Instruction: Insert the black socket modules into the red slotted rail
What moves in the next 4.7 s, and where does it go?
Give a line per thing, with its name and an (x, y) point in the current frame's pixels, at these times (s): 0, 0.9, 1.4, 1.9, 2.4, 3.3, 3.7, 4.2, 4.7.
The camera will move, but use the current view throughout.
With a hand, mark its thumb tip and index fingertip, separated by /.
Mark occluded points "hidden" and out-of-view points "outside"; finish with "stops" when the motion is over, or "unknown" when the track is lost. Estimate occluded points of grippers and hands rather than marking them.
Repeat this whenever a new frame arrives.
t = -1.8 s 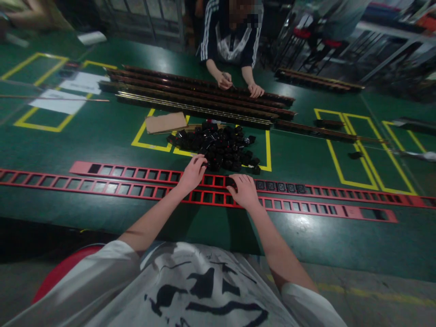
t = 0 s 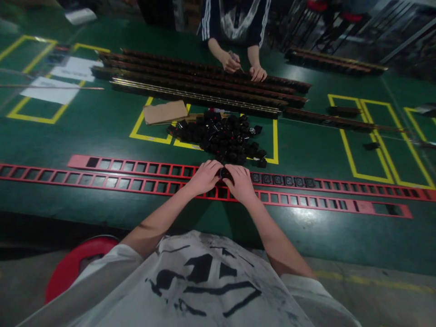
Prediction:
black socket module: (224, 174) (233, 174) (233, 174) hidden hidden hidden hidden hidden hidden
black socket module: hidden (245, 161) (245, 159) (225, 172) (222, 171) (224, 170) (222, 172) stops
left hand: (217, 175)/(224, 170) (221, 175)/(227, 167) (225, 178)/(231, 163) (224, 178)/(226, 164) (220, 175)/(228, 164) (224, 178)/(225, 166) (217, 179)/(223, 169) stops
right hand: (224, 177)/(222, 166) (242, 168)/(239, 158) (242, 161)/(243, 153) (230, 171)/(226, 164) (227, 177)/(225, 171) (229, 176)/(226, 162) (226, 177)/(223, 166) stops

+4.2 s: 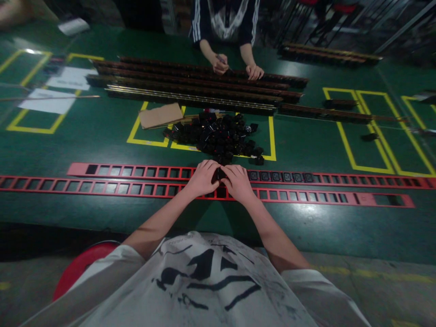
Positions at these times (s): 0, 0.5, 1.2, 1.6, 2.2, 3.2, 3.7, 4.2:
left hand: (218, 180)/(222, 168) (220, 178)/(220, 170) (217, 179)/(221, 170) (217, 179)/(221, 170) (218, 177)/(222, 171) (214, 166)/(218, 154) (209, 163)/(215, 156) (211, 156)/(213, 148)

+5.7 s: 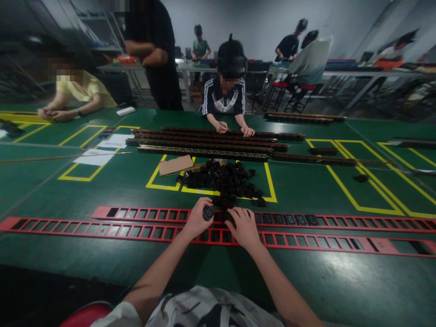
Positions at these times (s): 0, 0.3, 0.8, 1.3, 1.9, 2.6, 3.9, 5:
black socket module: (208, 213) (210, 208) (210, 212) (216, 214) (216, 217) (214, 216) (217, 215) (213, 212)
left hand: (212, 216)/(211, 208) (212, 216)/(210, 197) (215, 219)/(213, 205) (219, 222)/(220, 211) (217, 222)/(219, 213) (217, 221)/(216, 213) (215, 221)/(215, 213) (203, 214)/(205, 204)
right hand: (228, 220)/(227, 211) (228, 220)/(227, 211) (228, 219)/(227, 211) (228, 219)/(227, 211) (227, 221)/(227, 212) (226, 222)/(227, 212) (228, 220)/(227, 211) (212, 215)/(214, 207)

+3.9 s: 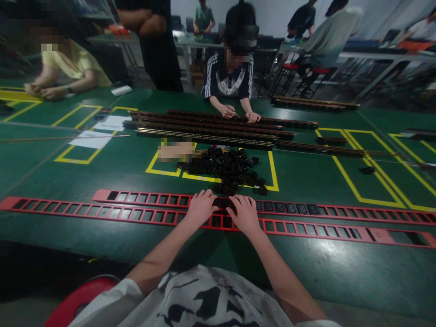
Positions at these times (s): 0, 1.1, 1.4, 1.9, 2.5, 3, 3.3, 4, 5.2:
black socket module: hidden hidden hidden (192, 166) (191, 177) (200, 194) (202, 197) (205, 196) (208, 196)
left hand: (216, 207)/(216, 199) (204, 200)/(207, 190) (208, 190)/(210, 179) (191, 173)/(195, 162) (192, 181)/(193, 170) (203, 198)/(204, 187) (205, 201)/(205, 193) (205, 200)/(208, 189) (207, 202)/(210, 193)
right hand: (229, 207)/(229, 198) (213, 201)/(215, 193) (216, 202)/(216, 192) stops

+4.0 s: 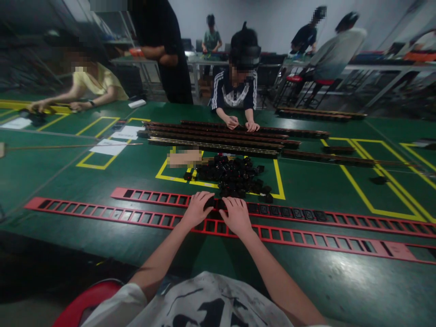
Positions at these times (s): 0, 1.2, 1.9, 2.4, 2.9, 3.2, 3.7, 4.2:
red slotted rail: (262, 210) (262, 210) (262, 210) (262, 210) (262, 210) (262, 210) (279, 216) (302, 220)
left hand: (211, 205)/(214, 195) (212, 208)/(216, 198) (213, 207)/(215, 203) (215, 207)/(215, 204) (214, 207)/(216, 203) (204, 209)/(208, 198) (188, 210)/(188, 199) (215, 212)/(213, 203)
right hand: (221, 208)/(222, 197) (223, 208)/(222, 198) (223, 209)/(222, 198) (222, 209)/(222, 198) (223, 209)/(221, 198) (221, 212)/(223, 199) (226, 217)/(228, 205) (255, 221)/(254, 207)

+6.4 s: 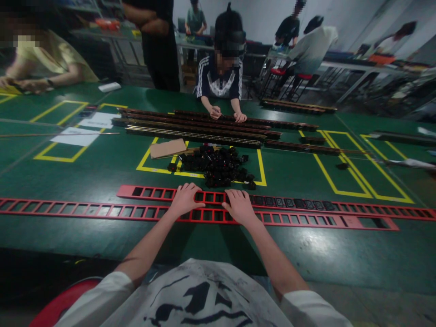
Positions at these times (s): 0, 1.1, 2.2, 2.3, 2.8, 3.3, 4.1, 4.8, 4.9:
black socket module: (172, 167) (175, 170) (210, 192) (211, 193) (214, 191) (216, 194) (220, 197) stops
left hand: (204, 204)/(201, 193) (174, 172)/(178, 165) (215, 199)/(213, 186) (215, 199)/(215, 187) (217, 198)/(217, 184) (219, 199)/(221, 188) (220, 203)/(226, 193) stops
right hand: (224, 201)/(224, 191) (221, 200)/(224, 191) (226, 198)/(225, 193) (227, 198)/(225, 193) (238, 194)/(230, 192) stops

